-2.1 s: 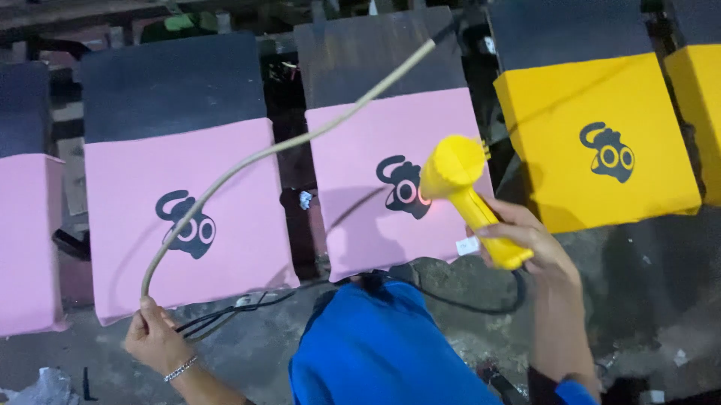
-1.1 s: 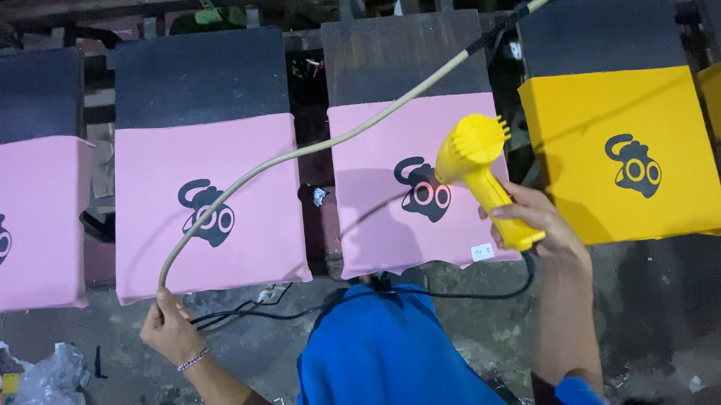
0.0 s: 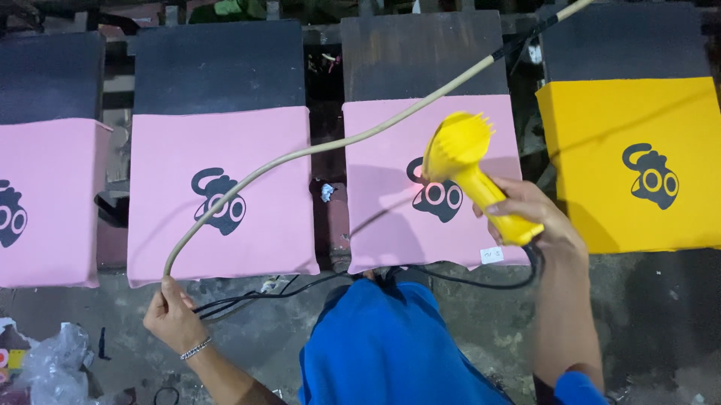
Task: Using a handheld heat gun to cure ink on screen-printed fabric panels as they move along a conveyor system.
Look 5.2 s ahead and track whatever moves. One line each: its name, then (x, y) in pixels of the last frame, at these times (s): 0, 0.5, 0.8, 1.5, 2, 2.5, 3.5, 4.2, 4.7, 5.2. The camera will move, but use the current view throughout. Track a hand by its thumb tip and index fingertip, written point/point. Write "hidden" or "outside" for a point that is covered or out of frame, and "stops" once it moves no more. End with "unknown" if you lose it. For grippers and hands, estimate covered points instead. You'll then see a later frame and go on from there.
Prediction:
yellow heat gun: (469, 166) (460, 172) (446, 156) (467, 141) (485, 144) (513, 189) (453, 202) (204, 238) (204, 226) (185, 230)
beige power cable: (324, 146) (323, 154) (319, 155) (311, 149) (312, 152) (327, 150) (323, 161) (77, 158) (106, 165) (104, 158)
left hand: (164, 279)/(188, 301) (157, 291)/(181, 320) (151, 296)/(178, 316) (146, 290)/(174, 314) (145, 290)/(174, 309) (166, 288)/(191, 309) (150, 286)/(163, 309) outside outside outside
right hand: (488, 208)/(469, 185) (483, 211)/(459, 182) (465, 195)/(446, 173) (483, 181)/(467, 161) (497, 187)/(483, 162) (534, 239)/(507, 211) (461, 254)/(444, 212) (196, 282)/(208, 258) (189, 277)/(206, 252) (169, 276)/(201, 239)

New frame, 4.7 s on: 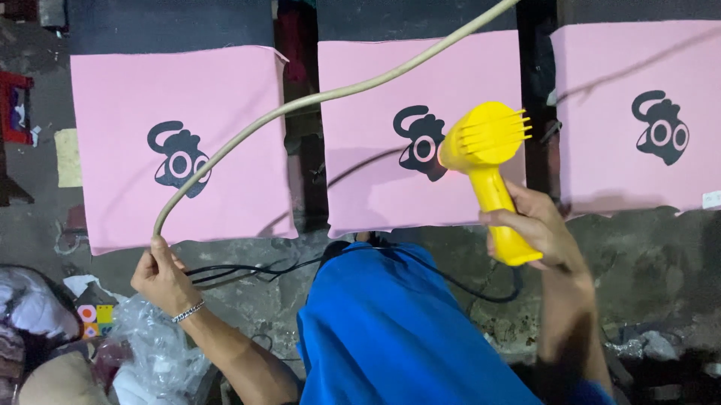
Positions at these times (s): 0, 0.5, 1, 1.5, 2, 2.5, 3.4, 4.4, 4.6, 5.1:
yellow heat gun: (487, 166) (467, 172) (457, 148) (458, 151) (487, 143) (502, 153) (489, 108) (487, 91) (461, 122) (443, 120)
beige power cable: (300, 102) (291, 95) (307, 103) (298, 93) (317, 91) (299, 82) (319, 106) (314, 100) (320, 104) (326, 110)
left hand: (153, 238)/(173, 270) (143, 237)/(172, 258) (142, 235)/(165, 263) (139, 236)/(168, 258) (158, 223)/(177, 255) (155, 222)/(177, 249) (151, 236)/(173, 263) (151, 235)/(175, 263) (156, 236)/(177, 264) (153, 250)/(179, 269)
right hand: (484, 222)/(474, 196) (473, 221)/(466, 182) (465, 206)/(456, 166) (475, 201)/(461, 169) (486, 197)/(478, 170) (507, 205)/(497, 183) (489, 159)/(483, 144) (485, 148)/(477, 127) (470, 171)/(460, 141) (456, 169)/(439, 145)

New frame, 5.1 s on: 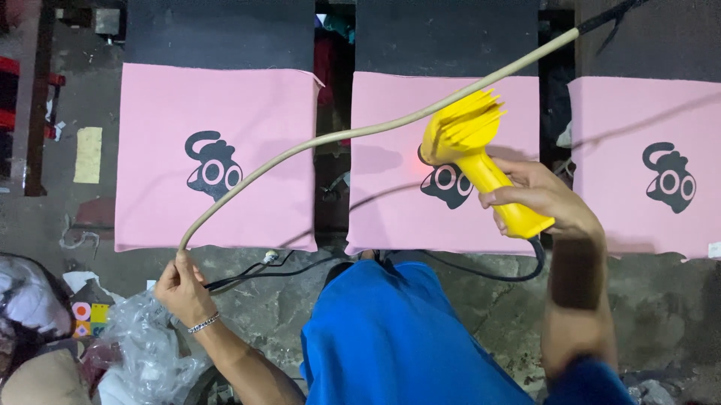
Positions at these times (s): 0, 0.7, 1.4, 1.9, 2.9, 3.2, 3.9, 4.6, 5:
yellow heat gun: (472, 152) (517, 119) (507, 153) (510, 201) (392, 181) (209, 190) (177, 191) (141, 173) (156, 167)
beige power cable: (355, 133) (356, 130) (351, 122) (346, 124) (307, 155) (171, 132) (113, 111) (87, 92) (93, 95)
left hand: (179, 252)/(200, 273) (178, 249)/(196, 278) (183, 245)/(201, 271) (187, 245)/(203, 274) (93, 255)/(112, 285) outside outside outside outside
right hand: (483, 199)/(466, 175) (519, 163)/(509, 151) (514, 208)/(499, 179) (525, 252)/(507, 213) (404, 234)/(395, 209) (217, 239)/(224, 211) (164, 242)/(188, 227) (131, 224)/(151, 200) (158, 220)/(162, 178)

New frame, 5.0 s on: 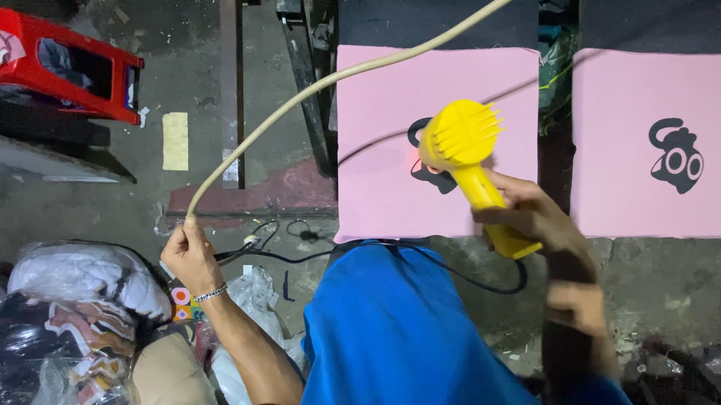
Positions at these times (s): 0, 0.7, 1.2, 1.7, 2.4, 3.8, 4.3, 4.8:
yellow heat gun: (467, 163) (496, 159) (519, 162) (517, 193) (513, 140) (487, 138) (463, 138) (481, 100)
beige power cable: (320, 84) (341, 85) (333, 71) (339, 77) (339, 88) (339, 85) (352, 92) (352, 93)
left hand: (191, 217)/(206, 246) (197, 214)/(211, 243) (203, 203)/(215, 236) (200, 205)/(215, 235) (189, 218)/(204, 247) (182, 223)/(201, 250) (183, 231)/(199, 257) (179, 230)/(194, 260)
right hand: (485, 218)/(463, 174) (499, 211)/(491, 181) (523, 212)/(518, 202) (536, 235)/(526, 212) (525, 192)/(504, 162) (501, 190)/(481, 150) (478, 187)/(456, 153) (489, 154)/(471, 127)

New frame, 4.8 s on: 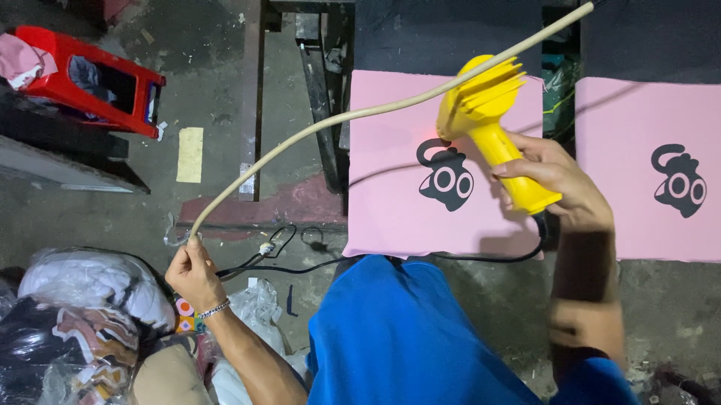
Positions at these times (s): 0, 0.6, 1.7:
yellow heat gun: (486, 121) (485, 124) (477, 199)
beige power cable: (363, 113) (362, 116) (339, 107)
left hand: (193, 238)/(206, 267) (189, 244)/(205, 271) (204, 223)/(216, 250)
right hand: (493, 172)/(476, 146) (493, 174)/(477, 150) (502, 246)/(474, 209)

